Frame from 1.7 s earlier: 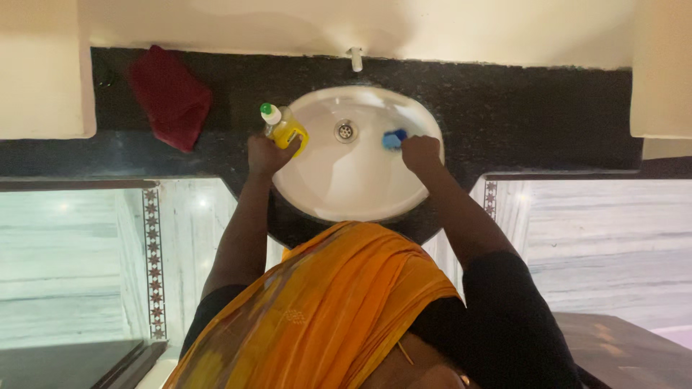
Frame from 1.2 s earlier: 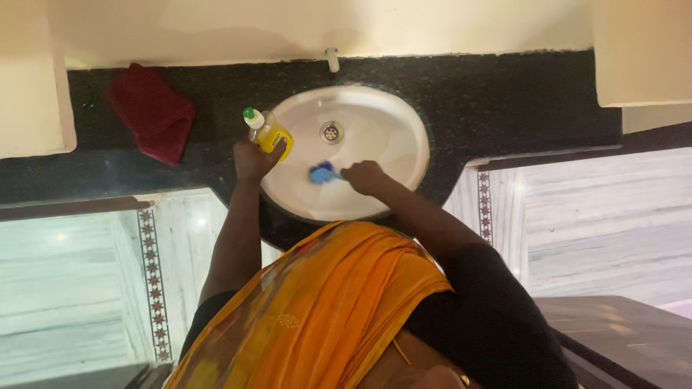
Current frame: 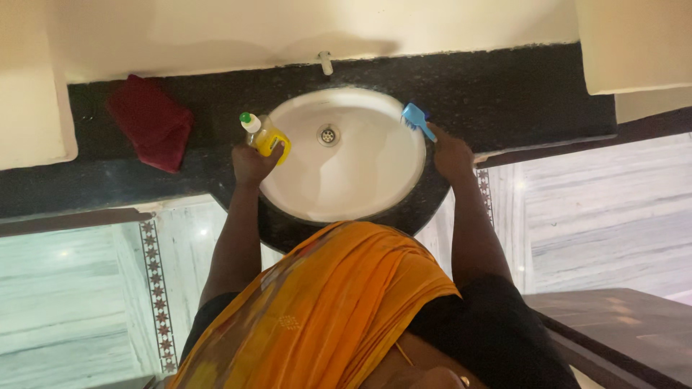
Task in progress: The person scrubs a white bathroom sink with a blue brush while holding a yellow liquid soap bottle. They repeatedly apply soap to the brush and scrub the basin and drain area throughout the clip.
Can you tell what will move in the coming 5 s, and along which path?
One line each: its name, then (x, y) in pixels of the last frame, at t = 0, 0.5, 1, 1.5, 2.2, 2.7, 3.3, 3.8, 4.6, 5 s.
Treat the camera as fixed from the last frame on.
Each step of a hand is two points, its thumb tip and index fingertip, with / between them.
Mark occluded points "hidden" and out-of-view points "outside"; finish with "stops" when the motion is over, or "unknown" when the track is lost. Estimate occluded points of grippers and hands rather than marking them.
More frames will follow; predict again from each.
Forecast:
blue scrub brush: (417, 119) (325, 103) (301, 161) (290, 172) (357, 185) (377, 132) (317, 130) (388, 173) (425, 145) (412, 170)
left hand: (284, 144)/(267, 139) (280, 142)/(265, 133) (281, 142)/(263, 129) (279, 141)/(263, 131) (278, 140)/(259, 127) (279, 141)/(257, 126) (278, 139)/(261, 132) (278, 140)/(258, 125) (279, 139)/(261, 127) (279, 140)/(261, 131)
right hand: (436, 142)/(429, 122) (354, 126)/(340, 106) (333, 170)/(312, 158) (315, 179)/(302, 171) (385, 188)/(366, 183) (392, 138)/(382, 134) (324, 144)/(321, 140) (407, 173)/(396, 168) (447, 157)/(436, 147) (435, 167)/(429, 164)

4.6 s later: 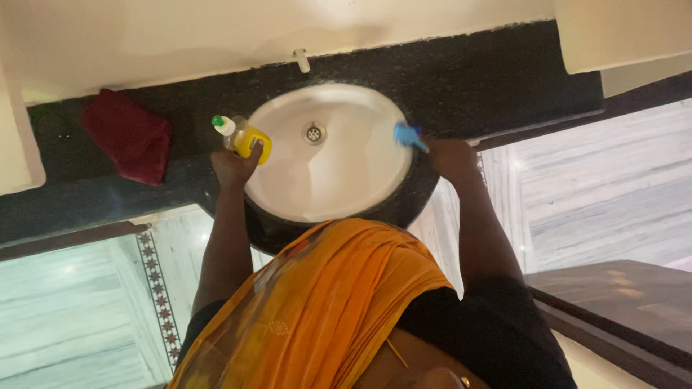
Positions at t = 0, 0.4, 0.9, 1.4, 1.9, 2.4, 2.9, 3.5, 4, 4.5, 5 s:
blue scrub brush: (410, 136) (399, 162) (316, 197) (320, 120) (301, 189) (313, 124) (331, 124) (321, 132) (303, 149) (309, 100) (278, 110)
right hand: (432, 146)/(421, 137) (421, 157)/(416, 154) (342, 195)/(334, 192) (330, 140)/(328, 125) (336, 182)/(315, 178) (340, 136)/(324, 122) (355, 132)/(341, 124) (346, 141)/(332, 134) (331, 152)/(317, 149) (350, 122)/(326, 106) (322, 127)/(297, 115)

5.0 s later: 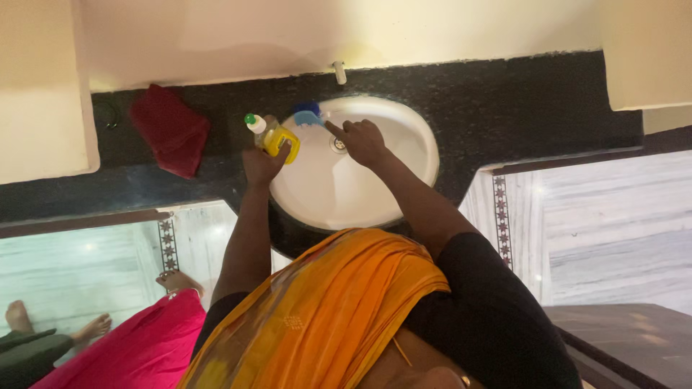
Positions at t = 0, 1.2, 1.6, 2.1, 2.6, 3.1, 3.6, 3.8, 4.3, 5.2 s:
yellow liquid soap bottle: (275, 138) (276, 138) (275, 138) (277, 137) (275, 137) (276, 136) (273, 134) (268, 133) (272, 134) (289, 141)
blue scrub brush: (310, 117) (404, 134) (301, 152) (393, 162) (314, 164) (303, 176) (306, 202) (299, 157) (309, 196) (386, 140)
left hand: (288, 144)/(268, 127) (292, 145)/(275, 134) (291, 144)/(272, 132) (291, 143)/(272, 130) (291, 143)/(274, 129) (290, 142)/(270, 130) (287, 139)/(264, 120) (284, 138)/(254, 114) (287, 138)/(262, 112) (301, 149)/(288, 131)
right hand: (350, 137)/(328, 123) (424, 146)/(415, 136) (333, 160)/(316, 154) (414, 168)/(403, 163) (337, 179)/(327, 164) (328, 178)/(318, 172) (338, 201)/(324, 194) (326, 176)/(314, 160) (336, 196)/(322, 190) (400, 156)/(392, 146)

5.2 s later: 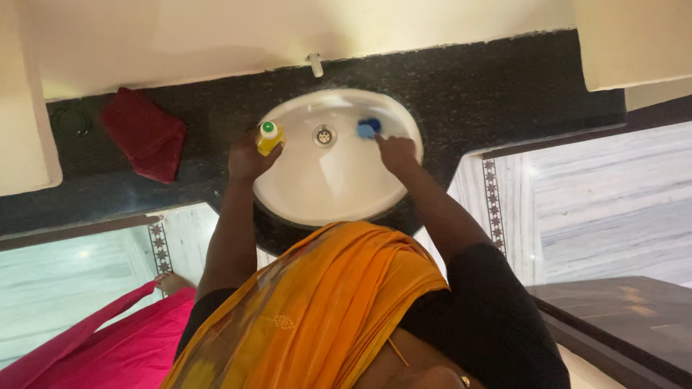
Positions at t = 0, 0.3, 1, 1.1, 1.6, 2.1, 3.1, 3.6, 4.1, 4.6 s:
yellow liquid soap bottle: (269, 137) (268, 137) (269, 136) (268, 138) (264, 138) (286, 141) (304, 152) (301, 148) (286, 147) (302, 154)
blue scrub brush: (370, 130) (368, 189) (345, 186) (368, 157) (293, 153) (358, 159) (351, 141) (368, 126) (306, 105) (356, 98)
left hand: (282, 145)/(268, 127) (282, 145)/(265, 125) (281, 146)/(264, 126) (281, 147)/(264, 127) (278, 144)/(261, 129) (292, 154)/(285, 133) (308, 163)/(302, 144) (308, 156)/(298, 136) (299, 151)/(282, 136) (311, 161)/(302, 142)
right hand: (385, 146)/(376, 135) (394, 186)/(377, 186) (372, 185)/(353, 183) (386, 163)/(374, 157) (320, 168)/(302, 155) (384, 162)/(367, 156) (374, 157)/(364, 148) (388, 141)/(381, 133) (345, 122)/(329, 109) (392, 117)/(381, 109)

